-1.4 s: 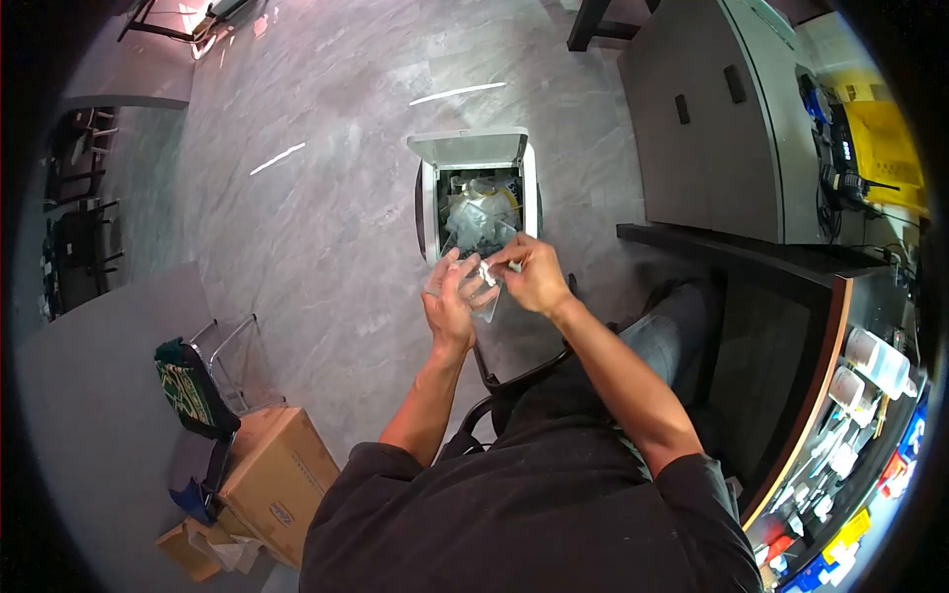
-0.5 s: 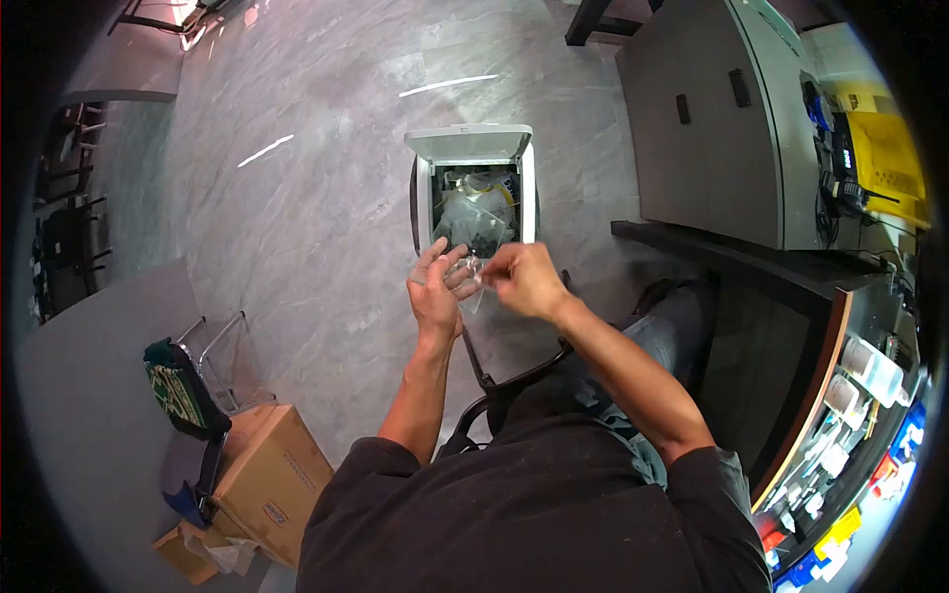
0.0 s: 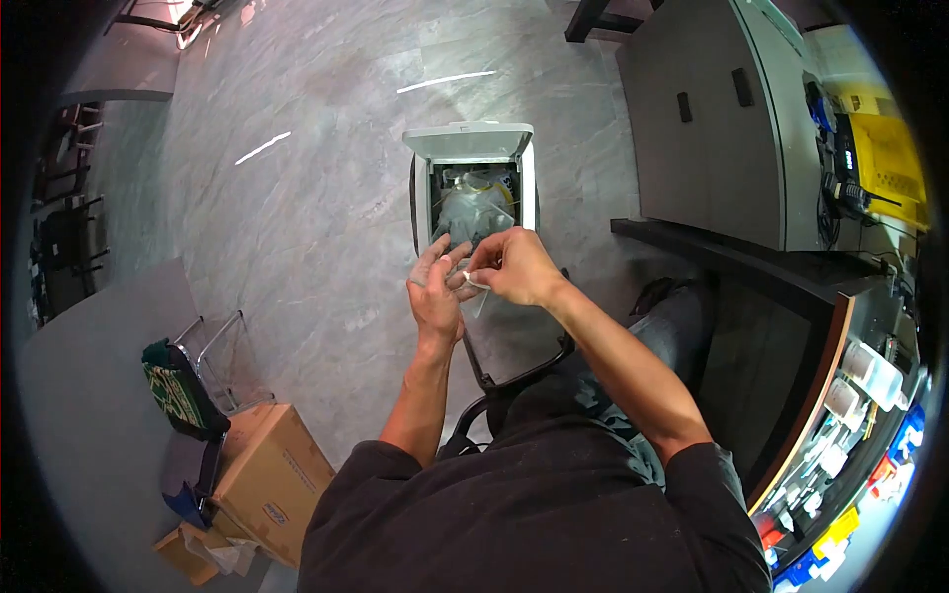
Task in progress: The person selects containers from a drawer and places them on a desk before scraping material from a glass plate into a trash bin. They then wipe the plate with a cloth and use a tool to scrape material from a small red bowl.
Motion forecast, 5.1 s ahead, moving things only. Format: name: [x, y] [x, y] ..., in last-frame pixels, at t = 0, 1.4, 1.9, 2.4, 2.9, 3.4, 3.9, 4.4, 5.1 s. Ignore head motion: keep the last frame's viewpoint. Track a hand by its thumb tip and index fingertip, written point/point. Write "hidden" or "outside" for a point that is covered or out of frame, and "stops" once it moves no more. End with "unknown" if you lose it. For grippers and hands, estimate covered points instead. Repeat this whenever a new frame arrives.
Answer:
small white wipe: [469, 277] [483, 260] [487, 247] [494, 242] [522, 208] [501, 237] [487, 231] [480, 238] [483, 238]
left hand: [445, 256]/[448, 240] [437, 255]/[445, 241] [427, 274]/[434, 253] [433, 275]/[439, 254] [434, 275]/[441, 252] [441, 282]/[447, 257] [450, 280]/[452, 254] stops
right hand: [487, 260]/[481, 257] [492, 263]/[489, 257] [494, 243]/[494, 240] [500, 240]/[500, 236] [523, 206]/[523, 203] [510, 235]/[508, 231] [501, 228]/[498, 222] stops

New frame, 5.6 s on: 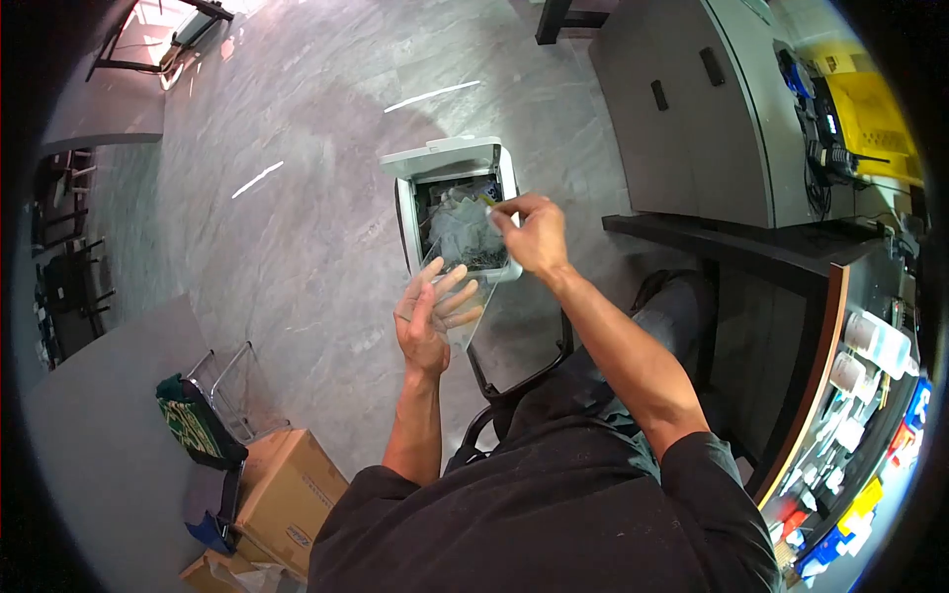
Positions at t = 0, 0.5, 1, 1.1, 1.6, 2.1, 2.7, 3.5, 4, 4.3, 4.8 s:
clear rectangular glass plate: [452, 279] [450, 280] [450, 280] [450, 281] [450, 284] [452, 282] [454, 281] [450, 270] [432, 288] [437, 301] [524, 282]
small white wipe: [492, 221] [462, 264] [450, 305] [469, 284] [497, 228] [482, 245] [467, 255] [447, 319] hidden hidden hidden
left hand: [424, 282]/[441, 261] [415, 279]/[440, 265] [411, 282]/[429, 262] [409, 285]/[429, 267] [401, 301]/[425, 277] [409, 297]/[430, 274] [417, 291]/[435, 273] [407, 286]/[422, 263] [397, 298]/[403, 276] [396, 302]/[400, 277] [489, 289]/[494, 258]
right hand: [498, 217]/[498, 212] [470, 269]/[467, 265] [467, 305]/[461, 304] [477, 288]/[471, 286] [501, 224]/[501, 223] [486, 242]/[486, 243] [476, 256]/[478, 253] [460, 321]/[459, 318] [488, 256]/[489, 238] [539, 280]/[541, 289] [702, 460]/[699, 442]

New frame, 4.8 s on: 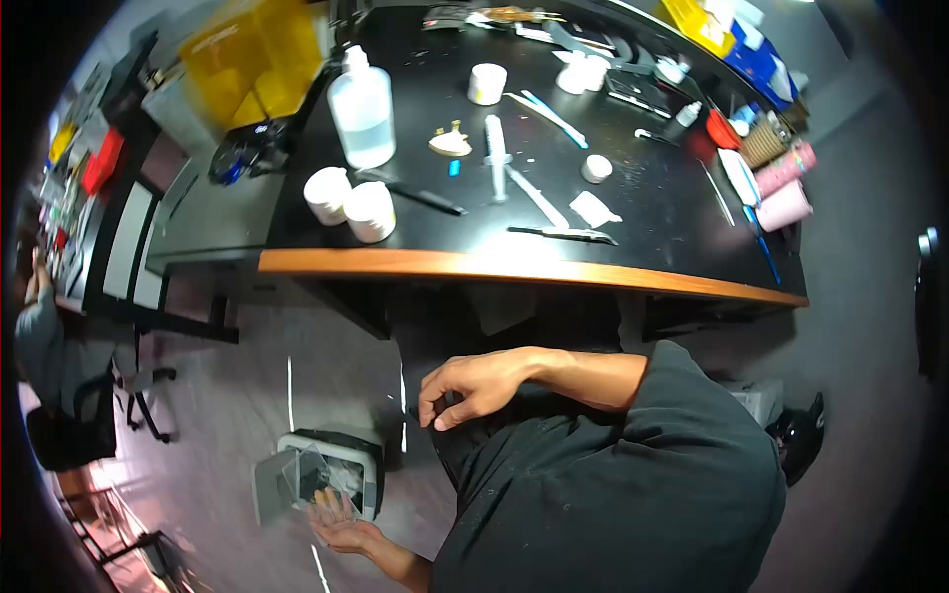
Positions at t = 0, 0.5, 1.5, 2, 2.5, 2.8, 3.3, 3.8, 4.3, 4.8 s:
clear rectangular glass plate: [323, 494] [337, 494] [346, 498] [350, 490] [351, 494] [344, 496] [351, 503] [329, 498] [392, 443] [554, 376]
left hand: [308, 524]/[308, 504] [321, 522]/[322, 505] [335, 516]/[337, 504] [339, 508]/[342, 495] [339, 513]/[344, 500] [334, 507]/[334, 500] [361, 504]/[352, 505] [327, 527]/[324, 507] [345, 489]/[359, 452] [518, 356]/[544, 341]
right hand: [442, 430]/[432, 424] [627, 323]/[624, 335] [620, 252]/[618, 262] [619, 250]/[619, 259] [615, 253]/[616, 262] [615, 256]/[614, 263] [617, 255]/[611, 262] [627, 319]/[627, 331] [525, 451]/[479, 426] [615, 397]/[571, 347]

